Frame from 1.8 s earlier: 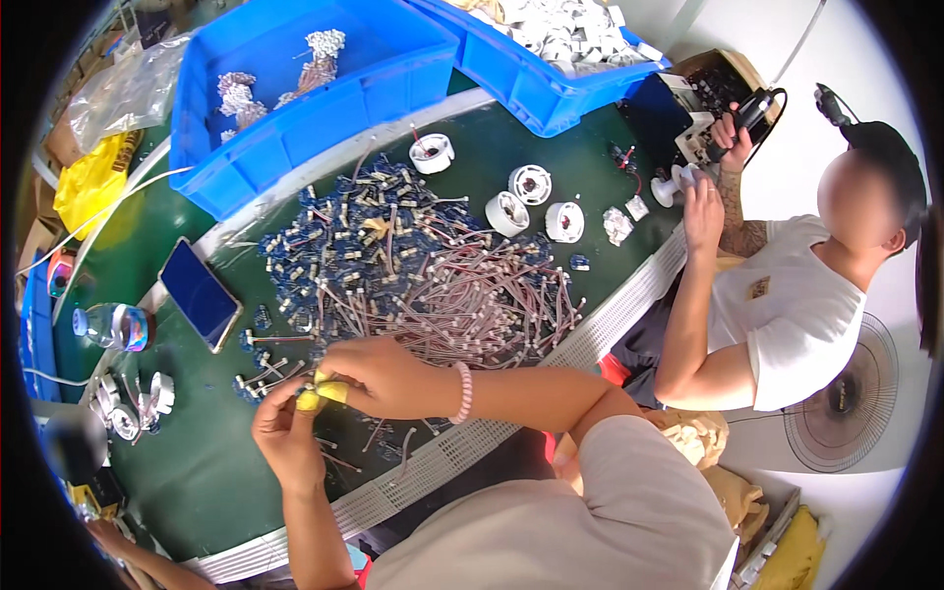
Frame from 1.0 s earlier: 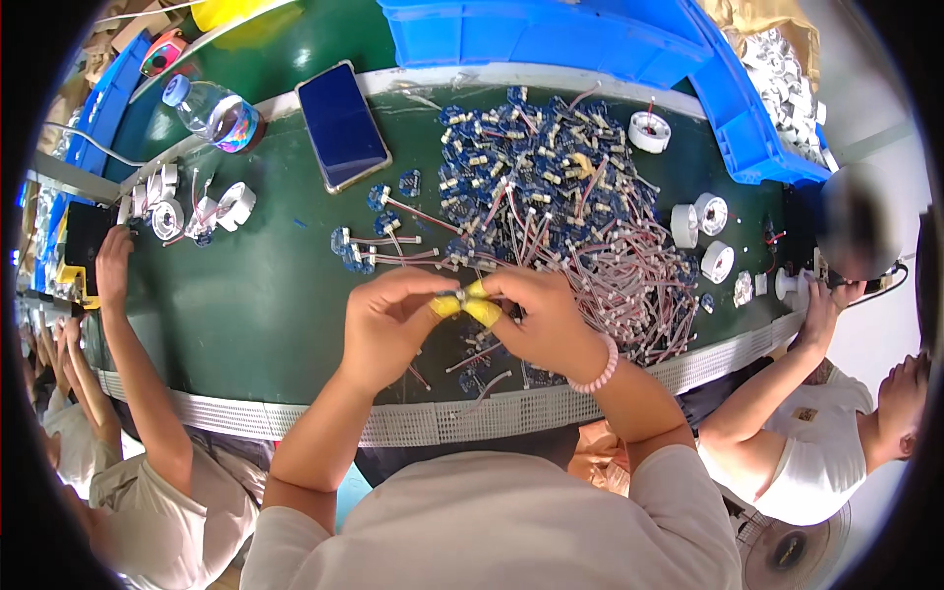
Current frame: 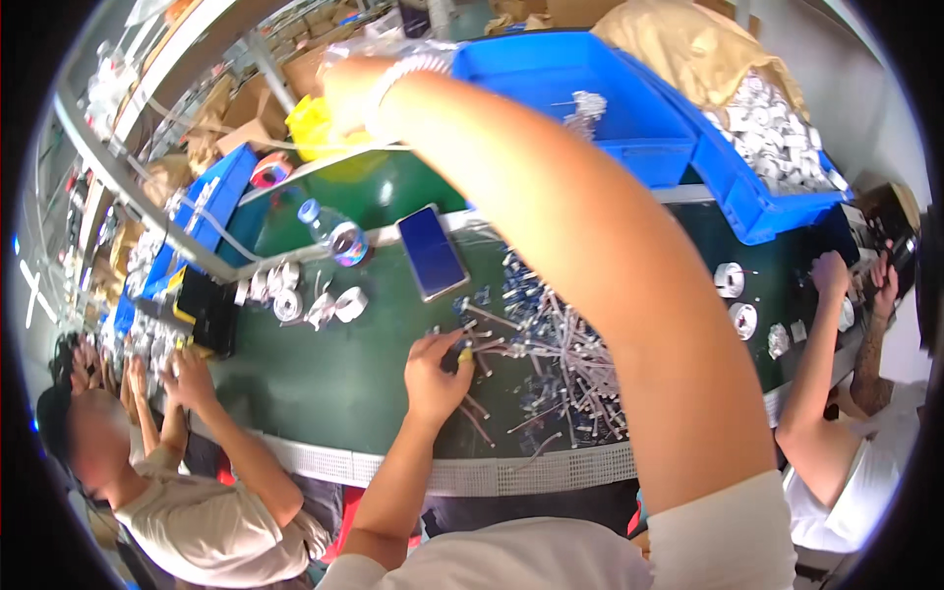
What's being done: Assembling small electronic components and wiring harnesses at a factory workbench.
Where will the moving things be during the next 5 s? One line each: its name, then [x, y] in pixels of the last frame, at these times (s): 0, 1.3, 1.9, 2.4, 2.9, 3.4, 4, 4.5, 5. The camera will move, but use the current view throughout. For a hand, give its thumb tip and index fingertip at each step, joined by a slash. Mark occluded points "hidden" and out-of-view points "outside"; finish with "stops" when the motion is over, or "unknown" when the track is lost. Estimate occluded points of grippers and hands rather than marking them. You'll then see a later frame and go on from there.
white round plastic housing: [729, 279] [729, 279] [729, 279] [729, 279] [729, 279] [729, 279] [729, 279] [719, 274] [694, 268]
small blue circuit board: hidden hidden hidden hidden [525, 369] [516, 371] [509, 388] [505, 364] [515, 369]
left hand: [467, 356]/[459, 335] [448, 423]/[471, 398] [472, 417]/[480, 403] [514, 449]/[527, 426] [516, 377]/[524, 358] [510, 383]/[518, 363] [508, 394]/[515, 377] [511, 375]/[511, 351] [514, 380]/[518, 361]
right hand: [344, 138]/[344, 100] [487, 268]/[482, 236] [551, 400]/[548, 382] [582, 337]/[573, 323] [547, 378]/[547, 363] [538, 387]/[540, 372] [532, 394]/[537, 383] [719, 305]/[733, 292] [692, 299]/[694, 284]

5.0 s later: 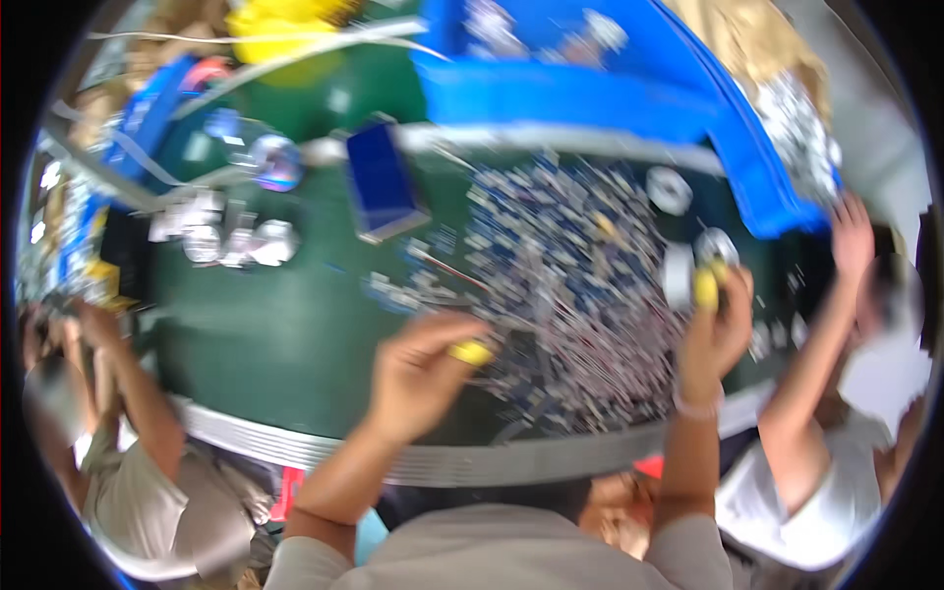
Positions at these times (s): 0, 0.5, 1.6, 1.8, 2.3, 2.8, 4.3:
white round plastic housing: [715, 251] [509, 355] [494, 374] [417, 357] [242, 299] stops
white round plastic housing: [679, 276] [679, 276] [679, 276] [679, 276] [687, 262] [574, 356] [510, 383]
left hand: [476, 353]/[483, 330] [484, 358]/[492, 338] [474, 351]/[485, 332] [463, 346]/[475, 334] [354, 329]/[360, 288] [476, 318]/[485, 296] [489, 350]/[500, 337]
right hand: [699, 281]/[706, 266] [506, 352]/[510, 338] [502, 363]/[505, 349] [496, 373]/[492, 347] [700, 259]/[711, 246] [586, 329]/[594, 307] [520, 363]/[524, 347]

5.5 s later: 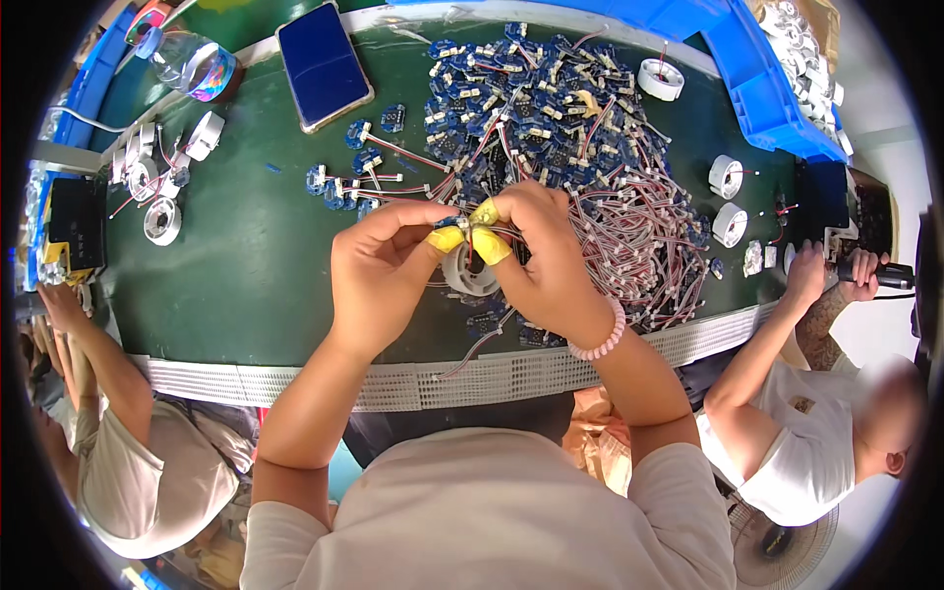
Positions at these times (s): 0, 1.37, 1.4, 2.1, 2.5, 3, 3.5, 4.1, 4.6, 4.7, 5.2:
white round plastic housing: [470, 271] [478, 295] [474, 299] [462, 274] [283, 200] [177, 219] stops
white round plastic housing: [661, 80] [661, 80] [661, 80] [661, 80] [664, 78] [572, 175] [513, 209] [468, 237] [205, 212] stops
white round plastic housing: hidden [702, 119] [702, 119] [702, 119] [702, 119] [702, 119] [702, 119] [702, 119] [696, 113] [701, 114] [498, 242]
small blue circuit board: [448, 223] [448, 254] [446, 255] [437, 225] [201, 220] [179, 272] stops
small blue circuit board: hidden hidden hidden hidden hidden [323, 178] [442, 228] [437, 241] [213, 173] [213, 173] hidden
small blue circuit board: hidden hidden hidden hidden hidden hidden hidden hidden [338, 203] [327, 203] [447, 213]
left hand: [441, 241]/[450, 210] [448, 270]/[454, 244] [447, 268]/[453, 243] [436, 241]/[439, 217] [207, 227]/[201, 211] [307, 185]/[311, 151] [432, 242]/[444, 216] [403, 248]/[420, 230] [318, 223]/[329, 173] [321, 215]/[323, 182] [458, 231]/[461, 199]
right hand: [482, 244]/[485, 221] [474, 272]/[473, 250] [471, 270]/[472, 250] [464, 239]/[462, 227] [644, 62]/[665, 56] [596, 153]/[595, 126] [468, 247]/[467, 224] [485, 239]/[492, 214] [716, 119]/[715, 113] [736, 115]/[737, 105] [502, 229]/[496, 209]

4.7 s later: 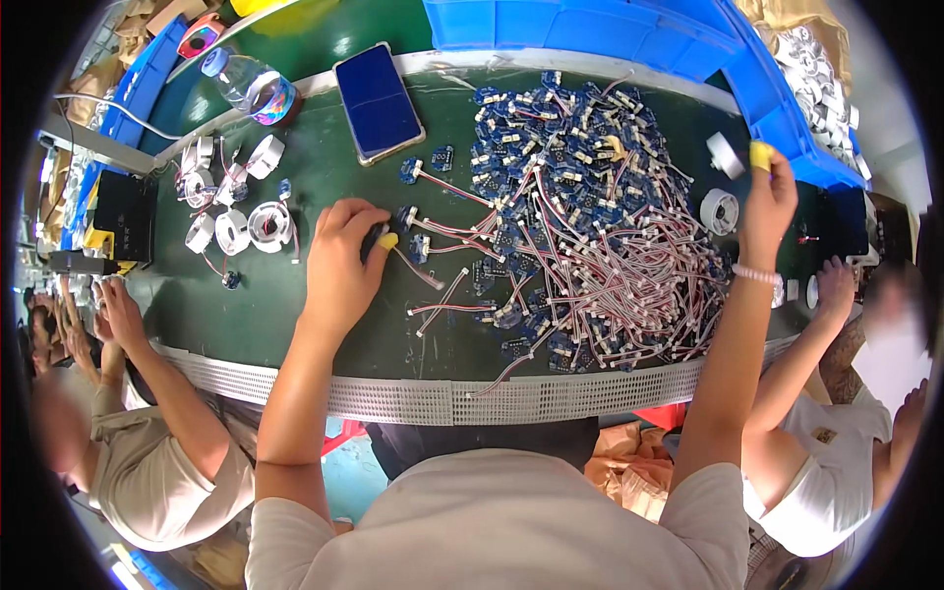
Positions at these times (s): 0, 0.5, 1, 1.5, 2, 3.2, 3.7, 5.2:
white round plastic housing: [724, 155] [535, 276] [544, 268] hidden hidden hidden hidden [224, 217]
white round plastic housing: [753, 262] [753, 262] [753, 262] [753, 262] [753, 262] [753, 262] [753, 262] [550, 267]
small blue circuit board: [383, 232] [491, 248] [510, 257] [487, 254] [488, 263] hidden hidden hidden
small blue circuit board: [410, 171] [410, 171] [410, 171] [410, 171] [410, 171] [410, 171] [410, 171] [463, 236]
left hand: [377, 242]/[381, 213] [501, 264]/[504, 236] [499, 271]/[514, 241] [483, 266]/[492, 243] [479, 274]/[488, 253] [472, 265]/[476, 246] [464, 255]/[471, 237] [463, 247]/[460, 214]
right hand: [756, 153]/[756, 144] [539, 263]/[534, 245] [541, 272]/[549, 259] [517, 265]/[515, 244] [509, 279]/[513, 261] [504, 278]/[503, 255] [500, 271]/[502, 249] [533, 261]/[539, 242]

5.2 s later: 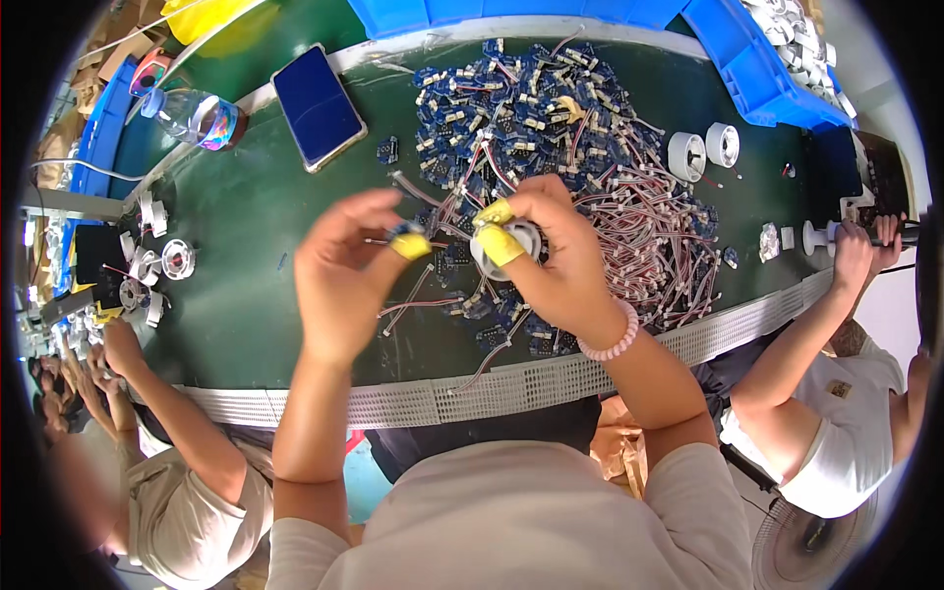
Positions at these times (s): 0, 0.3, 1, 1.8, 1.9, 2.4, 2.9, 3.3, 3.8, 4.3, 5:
white round plastic housing: [506, 248] [506, 267] [352, 247] [197, 231] [197, 231] [197, 231] [197, 231] [197, 231] [197, 231] [197, 231] hidden
white round plastic housing: [686, 155] [686, 155] [686, 155] [706, 185] [669, 175] [476, 262] [474, 264] [476, 267] [479, 271] [482, 275] [211, 255]
white round plastic housing: [721, 145] [721, 145] [721, 145] [721, 145] [721, 145] [721, 145] [721, 145] [721, 145] [721, 145] [721, 145] [671, 169]
small blue circuit board: [403, 230] [436, 240] [444, 244] [201, 278] [201, 278] [201, 278] [201, 278] [201, 278] [201, 278] [201, 278] hidden
small blue circuit board: [360, 223] [360, 223] [360, 223] [360, 223] [359, 240] [445, 232] [433, 236] [437, 242] hidden hidden hidden
left hand: [413, 240]/[402, 205] [435, 253]/[439, 229] [424, 260]/[437, 241] [318, 260]/[315, 216] [348, 256]/[352, 217] [435, 248]/[442, 223] [434, 250]/[438, 223] [435, 252]/[438, 232] [427, 258]/[433, 240] [426, 258]/[432, 239] [363, 267]/[368, 232]
right hand: [489, 243]/[491, 222] [476, 258]/[474, 235] [464, 287]/[460, 256] [738, 172]/[742, 160] [716, 170]/[720, 156] [476, 238]/[467, 213] [480, 255]/[475, 226] [474, 255]/[466, 233] [469, 261]/[466, 240] [463, 266]/[462, 245] [700, 134]/[697, 113]

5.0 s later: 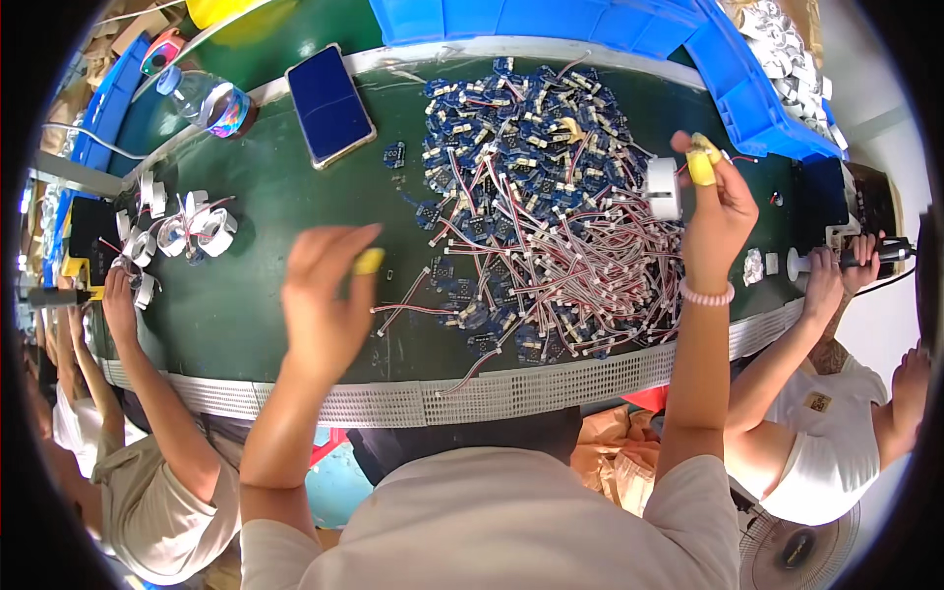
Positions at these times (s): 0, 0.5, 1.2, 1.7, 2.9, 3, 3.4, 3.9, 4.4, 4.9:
white round plastic housing: [664, 189] [472, 274] [493, 286] [471, 275] [251, 175] stops
small blue circuit board: hidden [402, 250] [434, 269] [414, 224] hidden hidden hidden hidden hidden hidden
small blue circuit board: hidden hidden hidden hidden [369, 243] [366, 252] [423, 225] [420, 241] [401, 233] [415, 240]
red and white wire with connectors: hidden hidden hidden hidden hidden hidden [469, 186] [468, 239] [457, 243] [451, 239]
left hand: [362, 264]/[371, 230] [407, 266]/[410, 233] [433, 282]/[443, 256] [395, 237]/[406, 213] [363, 262]/[364, 231] [361, 263]/[365, 235] [415, 239]/[408, 203] [423, 256]/[427, 215] [405, 250]/[406, 209] [420, 258]/[420, 226]
right hand: [693, 159]/[692, 138] [470, 261]/[464, 237] [461, 280]/[460, 259] [442, 271]/[433, 242] [497, 125]/[504, 102] [525, 164]/[532, 147] [495, 177]/[501, 168] [468, 252]/[452, 227] [461, 255]/[449, 234] [454, 251]/[450, 228]

